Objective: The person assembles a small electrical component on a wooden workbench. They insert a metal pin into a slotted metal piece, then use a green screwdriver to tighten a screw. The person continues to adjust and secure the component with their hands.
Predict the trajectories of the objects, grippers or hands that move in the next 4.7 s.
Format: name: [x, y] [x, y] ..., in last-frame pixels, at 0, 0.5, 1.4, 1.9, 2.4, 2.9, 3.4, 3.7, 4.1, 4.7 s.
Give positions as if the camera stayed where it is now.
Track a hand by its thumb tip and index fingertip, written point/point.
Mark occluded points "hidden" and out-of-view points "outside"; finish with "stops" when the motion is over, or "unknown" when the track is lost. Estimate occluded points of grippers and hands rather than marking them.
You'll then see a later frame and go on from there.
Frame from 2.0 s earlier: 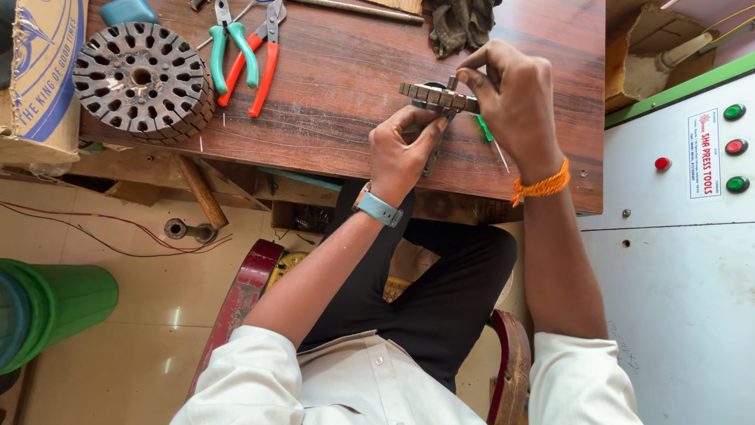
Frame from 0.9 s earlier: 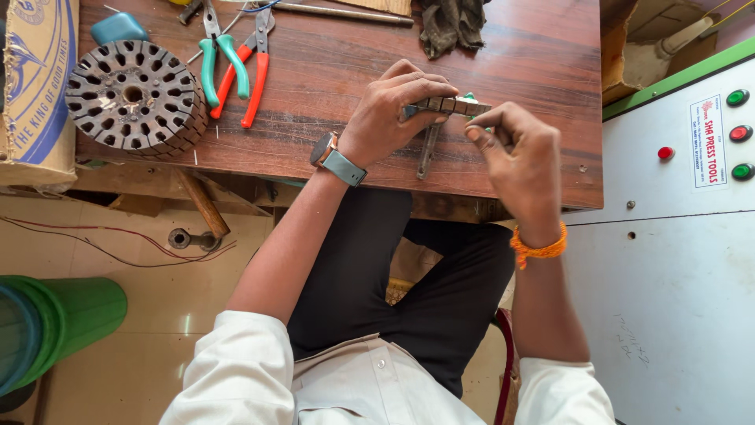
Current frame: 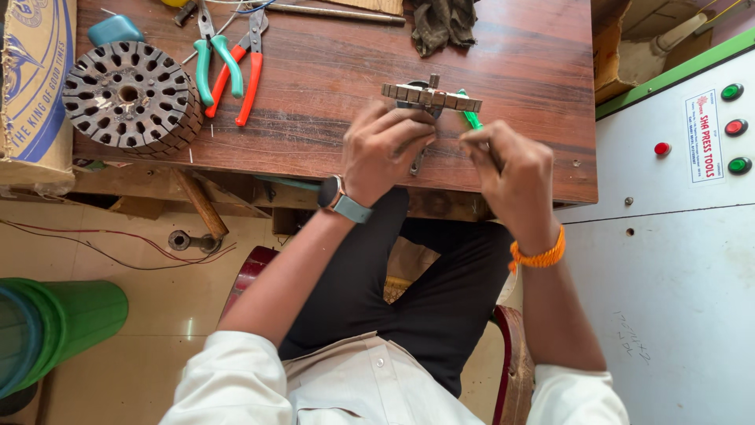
thin metal pin tool: [470, 141] [444, 75] [503, 72] [470, 114] [433, 143] [452, 163] [447, 78] [462, 49] [502, 44] [470, 114]
left hand: [431, 136]/[429, 129] [432, 121]/[430, 119] [442, 120]/[450, 86] [440, 118]/[452, 86] [436, 117]/[448, 82] [425, 141]/[427, 132] [428, 123]/[428, 122] [434, 115]/[431, 114] [441, 115]/[450, 83] [440, 117]/[451, 87]
right hand: [465, 139]/[467, 137] [446, 72]/[453, 72] [495, 73]/[502, 75] [465, 114]/[470, 116] [429, 144]/[436, 140] [449, 159]/[451, 154] [449, 74]/[455, 75] [458, 48]/[462, 49] [496, 43]/[500, 44] [467, 120]/[470, 120]

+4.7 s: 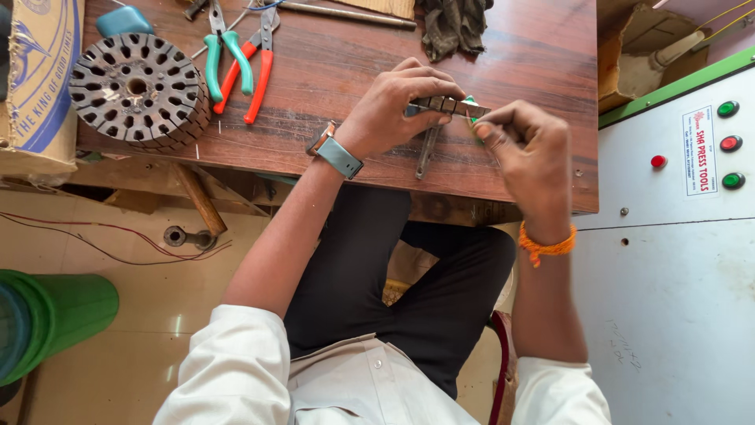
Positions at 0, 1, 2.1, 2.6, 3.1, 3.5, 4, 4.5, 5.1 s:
thin metal pin tool: [479, 120] [445, 178] [464, 164] [459, 168] [456, 172] [452, 175] stops
left hand: [448, 122]/[460, 93] [422, 150]/[439, 137] [415, 144]/[423, 134] [409, 148]/[423, 138] [414, 150]/[422, 140] [415, 151]/[423, 140] [414, 151]/[423, 142] [413, 154]/[419, 144] [418, 149]/[418, 140]
right hand: [475, 126]/[479, 126] [439, 177]/[443, 174] [464, 166]/[457, 168] [459, 166]/[459, 170] [457, 167]/[457, 173] [453, 171]/[454, 175] stops

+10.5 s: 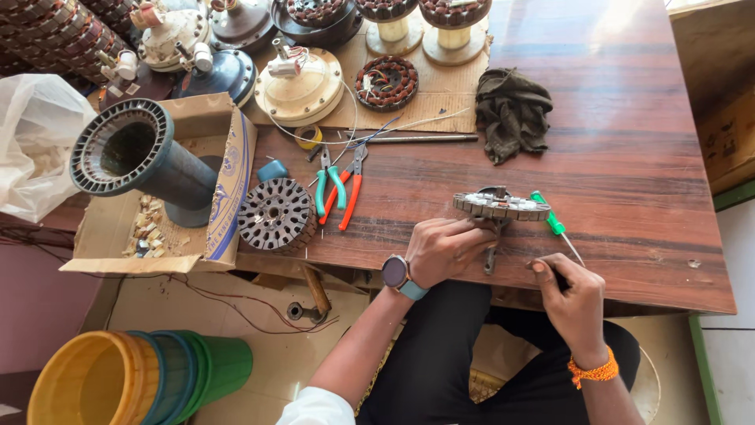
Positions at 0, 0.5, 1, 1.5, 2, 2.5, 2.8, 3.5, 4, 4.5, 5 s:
thin metal pin tool: [534, 263] [530, 263] [532, 262] [539, 264] [549, 261] [547, 252] [533, 256] [529, 247] [526, 247] [526, 252] [540, 264]
left hand: [490, 245]/[492, 234] [492, 246]/[493, 235] [491, 245]/[493, 235] [495, 244]/[493, 236] [496, 242]/[495, 234] [490, 238]/[491, 230] [487, 236]/[485, 229] [482, 232]/[481, 224] [481, 233]/[481, 227] [479, 241]/[480, 234] [484, 248]/[482, 242]
right hand: [536, 260]/[536, 263] [530, 262]/[534, 263] [532, 260]/[536, 263] [538, 261]/[539, 264] [548, 259]/[546, 264] [546, 253]/[542, 260] [535, 258]/[536, 260] [529, 249]/[530, 252] [525, 248]/[528, 248] [526, 253]/[529, 253] [540, 267]/[542, 268]

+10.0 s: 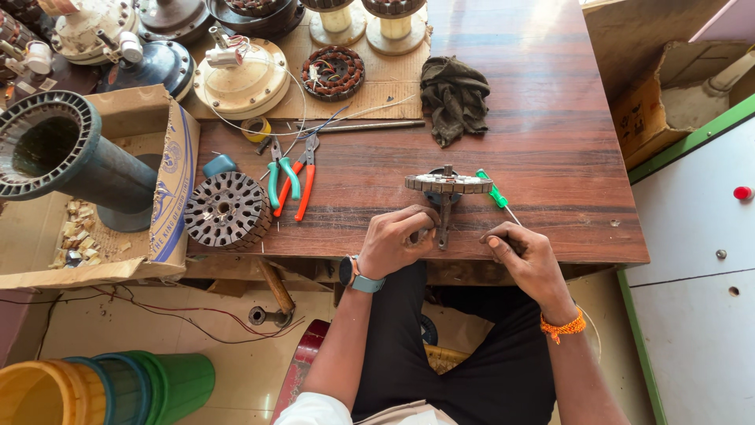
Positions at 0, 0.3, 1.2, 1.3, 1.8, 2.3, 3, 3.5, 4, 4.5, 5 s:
thin metal pin tool: [490, 238] [488, 238] [491, 239] [489, 237] [488, 238] [487, 238] [497, 238] [499, 226] [508, 214] [558, 207] [622, 197]
right hand: [490, 240]/[485, 242] [489, 240]/[484, 241] [491, 239]/[487, 242] [491, 239]/[486, 241] [490, 240]/[485, 241] [489, 240]/[485, 239] [497, 241]/[493, 242] [501, 228]/[494, 233] [511, 214]/[499, 220] [693, 171]/[681, 200] [616, 191]/[601, 206]

